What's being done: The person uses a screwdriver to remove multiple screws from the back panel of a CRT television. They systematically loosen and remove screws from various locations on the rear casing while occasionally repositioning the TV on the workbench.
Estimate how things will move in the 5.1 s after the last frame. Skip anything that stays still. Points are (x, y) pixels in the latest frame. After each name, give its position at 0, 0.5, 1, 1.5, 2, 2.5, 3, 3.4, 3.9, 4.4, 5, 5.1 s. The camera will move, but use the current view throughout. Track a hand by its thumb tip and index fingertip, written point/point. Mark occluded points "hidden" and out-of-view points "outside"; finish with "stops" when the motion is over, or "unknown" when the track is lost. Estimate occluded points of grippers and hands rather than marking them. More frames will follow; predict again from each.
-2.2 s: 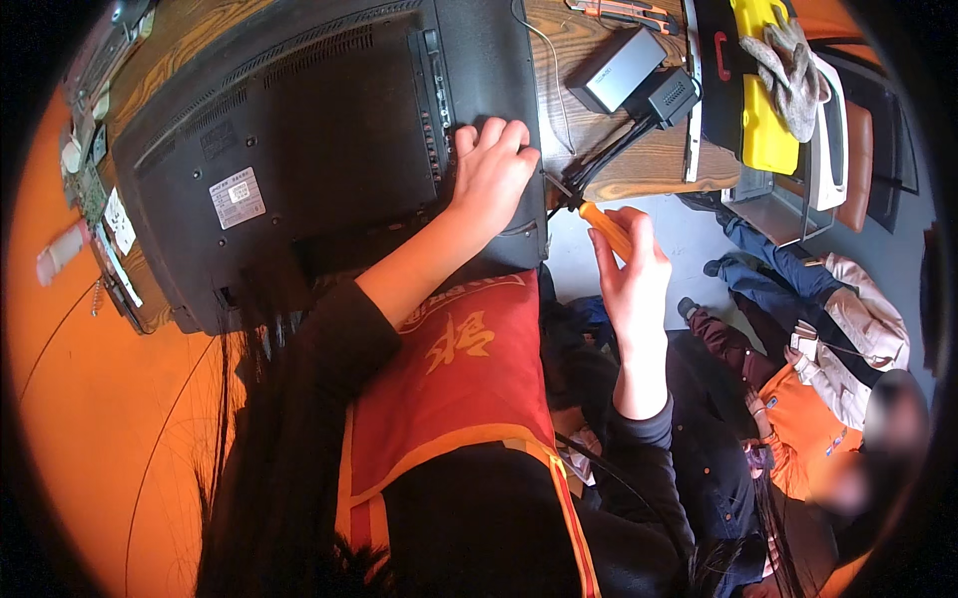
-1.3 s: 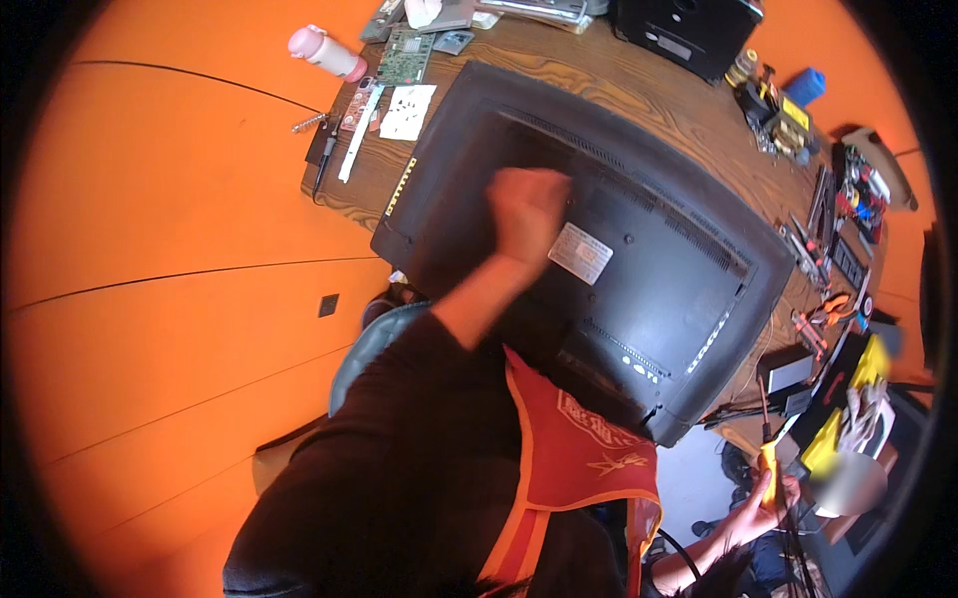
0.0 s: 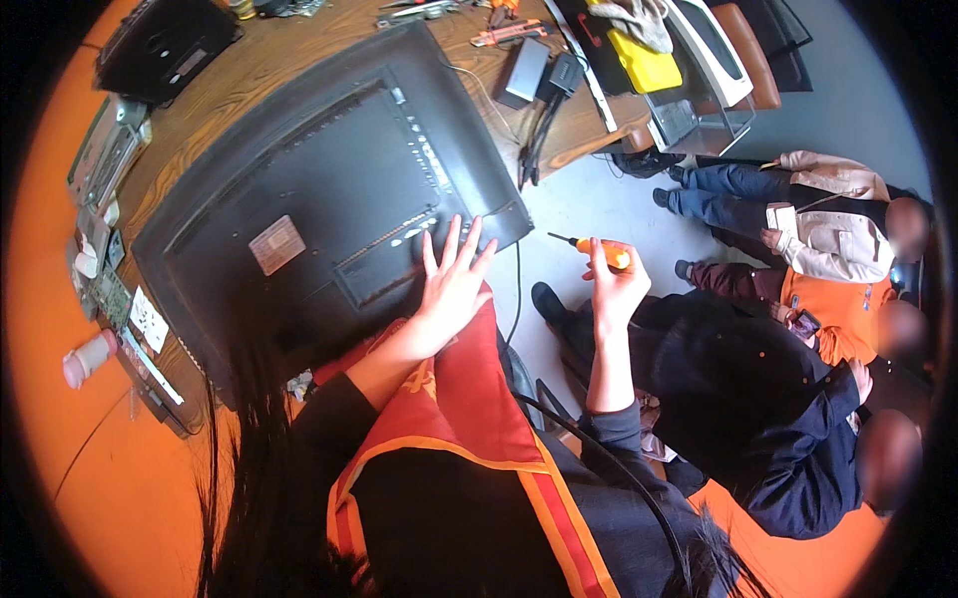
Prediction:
orange-handled screwdriver: (590, 247) (588, 255) (559, 237) (553, 222) (538, 208) (538, 195) (533, 188) (536, 181) (535, 189) stops
left hand: (485, 293)/(491, 240) (494, 272)/(510, 238) (498, 282)/(511, 242) (498, 277)/(513, 242) (497, 259)/(505, 235) (529, 205)/(525, 198) (529, 199)/(518, 184) (532, 200)/(519, 181) (532, 205)/(521, 189) (516, 202)/(514, 183) (515, 202)/(513, 191) (516, 202)/(513, 191)
right hand: (594, 241)/(600, 244) (602, 248)/(607, 268) (570, 238)/(577, 248) (559, 214)/(574, 232) (540, 213)/(545, 202) (554, 196)/(554, 188) (538, 192)/(528, 173) (535, 187)/(536, 174) (536, 193)/(530, 172) (547, 187)/(537, 175) (546, 191)/(543, 174) (549, 190)/(545, 173)

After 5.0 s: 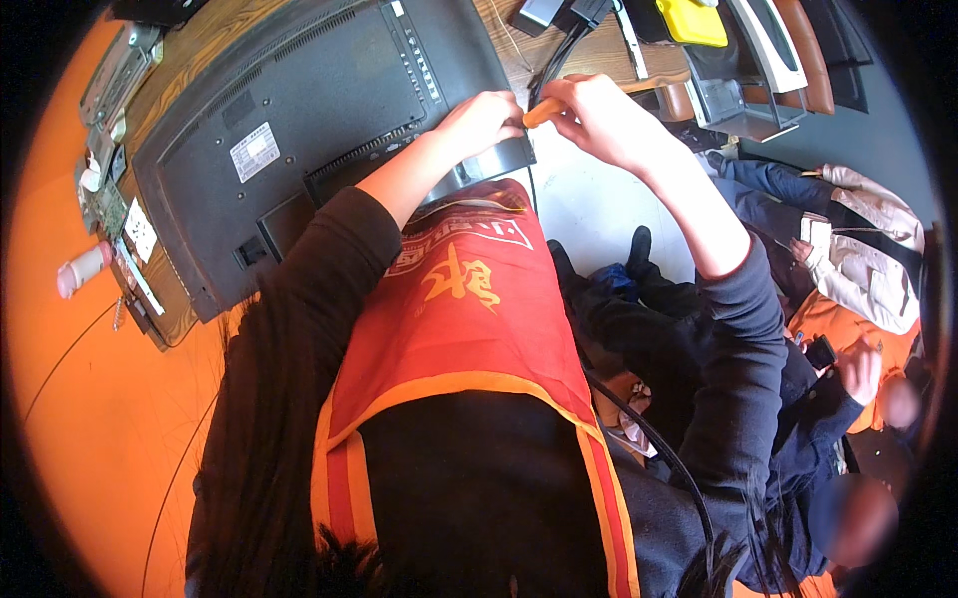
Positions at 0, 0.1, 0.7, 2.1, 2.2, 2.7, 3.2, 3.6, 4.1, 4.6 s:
orange-handled screwdriver: (536, 115) (537, 115) (542, 118) (546, 76) (544, 90) (571, 123) (595, 191) (571, 190) (573, 184) (583, 186)
left hand: (520, 134)/(519, 123) (520, 134)/(519, 123) (506, 140)/(512, 130) (160, 255)/(160, 257) (160, 250)/(158, 251) (175, 215)/(151, 220) (309, 179)/(240, 159) unknown
right hand: (547, 118)/(546, 99) (551, 118)/(550, 99) (553, 113)/(541, 102) (582, 93)/(558, 93) (578, 107)/(556, 107) (607, 147)/(603, 139) (614, 198)/(614, 197) (589, 196)/(589, 196) (592, 184)/(591, 191) (612, 179)/(604, 199)

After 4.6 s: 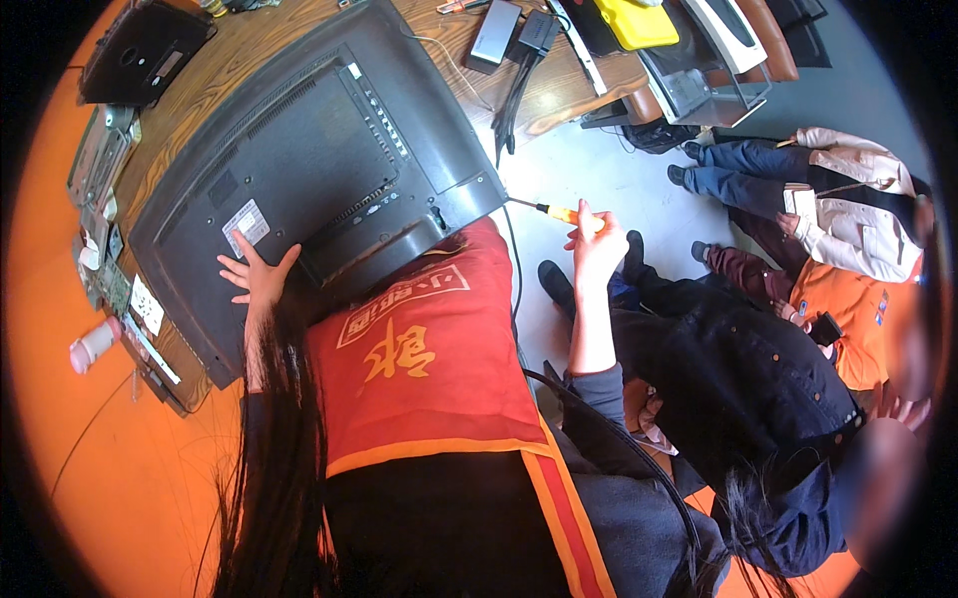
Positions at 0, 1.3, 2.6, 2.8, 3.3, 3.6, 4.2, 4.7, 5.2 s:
orange-handled screwdriver: (558, 212) (532, 205) (535, 219) (539, 220) (539, 218) (536, 214) (540, 214) (541, 216) (542, 222)
right hand: (585, 201)/(581, 221) (553, 218)/(544, 207) (557, 240)/(544, 219) (559, 241)/(551, 223) (550, 245)/(543, 211) (556, 240)/(553, 209) (553, 233)/(547, 207) (542, 242)/(542, 205) (552, 235)/(547, 212)

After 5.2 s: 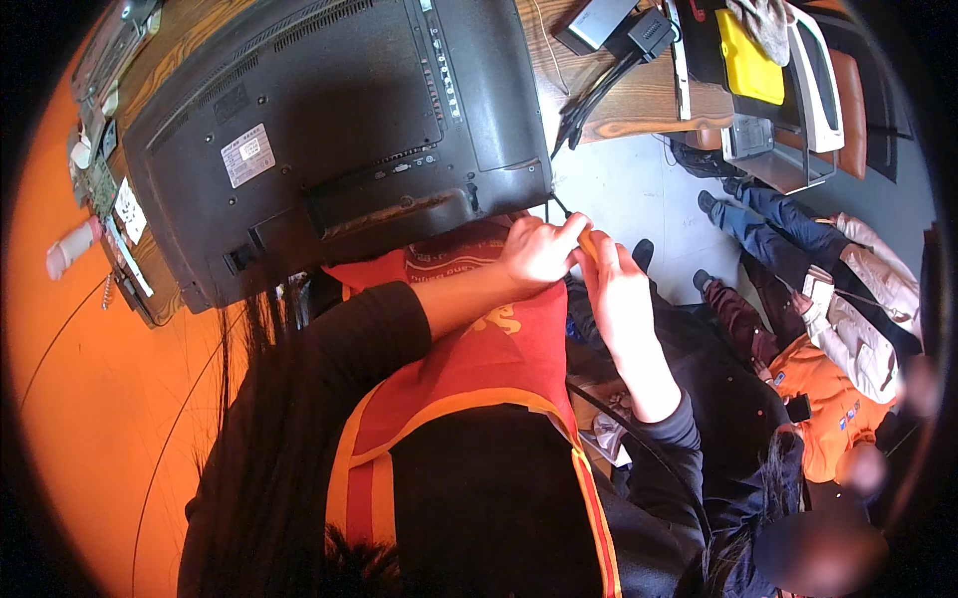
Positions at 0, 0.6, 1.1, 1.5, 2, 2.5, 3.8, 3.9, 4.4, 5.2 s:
orange-handled screwdriver: (584, 235) (583, 233) (588, 233) (593, 241) (654, 189) (338, 193) (542, 380) (616, 342) (648, 73) (108, 90)
left hand: (579, 248)/(580, 215) (574, 219)/(584, 229) (552, 195)/(558, 202) (556, 191)/(561, 195) (502, 198)/(518, 205) (149, 265)/(150, 257) (167, 199)/(155, 176) (214, 181)/(190, 152) (269, 176)/(231, 164) (239, 226)/(190, 205)
right hand: (591, 255)/(594, 230) (590, 262)/(596, 230) (611, 272)/(596, 242) (610, 288)/(601, 263) (671, 231)/(680, 206) (366, 190)/(364, 186) (571, 419)/(569, 404) (647, 387)/(639, 372) (695, 92)/(684, 88) (106, 83)/(108, 69)

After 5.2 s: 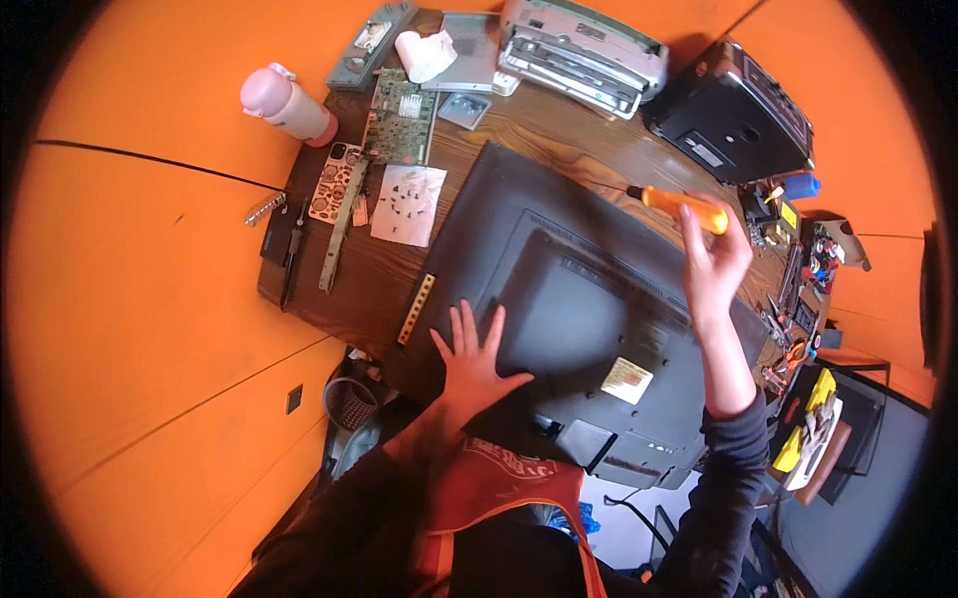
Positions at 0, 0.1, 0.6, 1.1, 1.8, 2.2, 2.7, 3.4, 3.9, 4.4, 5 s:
orange-handled screwdriver: (662, 200) (619, 170) (536, 241) (490, 312) (724, 433) (710, 529) (686, 512) (670, 500) (669, 506) (675, 494) (667, 459)
left hand: (528, 377)/(499, 309) (524, 383)/(502, 315) (433, 361)/(429, 332) (430, 376)/(428, 356) (517, 450)/(514, 414) (581, 475)/(596, 427) (582, 476)/(611, 439) (557, 486)/(578, 454) (561, 484)/(578, 454) (560, 485)/(570, 451) (466, 428)/(452, 405)
right hand: (682, 209)/(689, 199) (643, 170)/(649, 168) (565, 227)/(568, 241) (504, 314)/(518, 311) (748, 451)/(740, 454) (722, 536)/(715, 537) (691, 516)/(690, 516) (675, 505)/(675, 507) (674, 507)/(674, 512) (676, 500)/(678, 502) (673, 471)/(681, 461)

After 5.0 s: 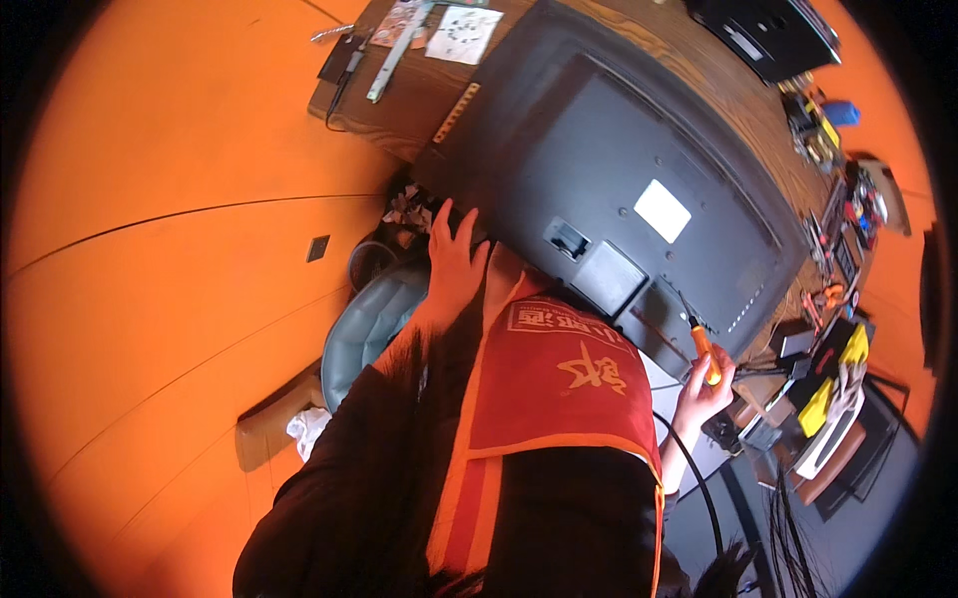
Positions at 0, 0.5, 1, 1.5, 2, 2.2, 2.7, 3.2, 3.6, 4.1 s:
orange-handled screwdriver: (699, 335) (596, 186) (477, 160) (503, 147) (587, 130) (561, 139) (567, 108) (568, 110) (553, 153) (555, 135)
left hand: (486, 242)/(475, 209) (447, 188)/(424, 187) (453, 199)/(433, 194) (455, 205)/(433, 199) (446, 201)/(426, 196) (446, 199)/(425, 193) (447, 196)/(427, 192) (437, 181)/(414, 154) (558, 148)/(567, 138) (549, 148)/(558, 131)
right hand: (705, 351)/(714, 343) (601, 214)/(620, 202) (497, 181)/(485, 160) (517, 171)/(507, 148) (589, 135)/(600, 132) (566, 151)/(575, 137) (565, 103)/(585, 110) (584, 123)/(571, 111) (538, 148)/(552, 127) (565, 153)/(559, 128)

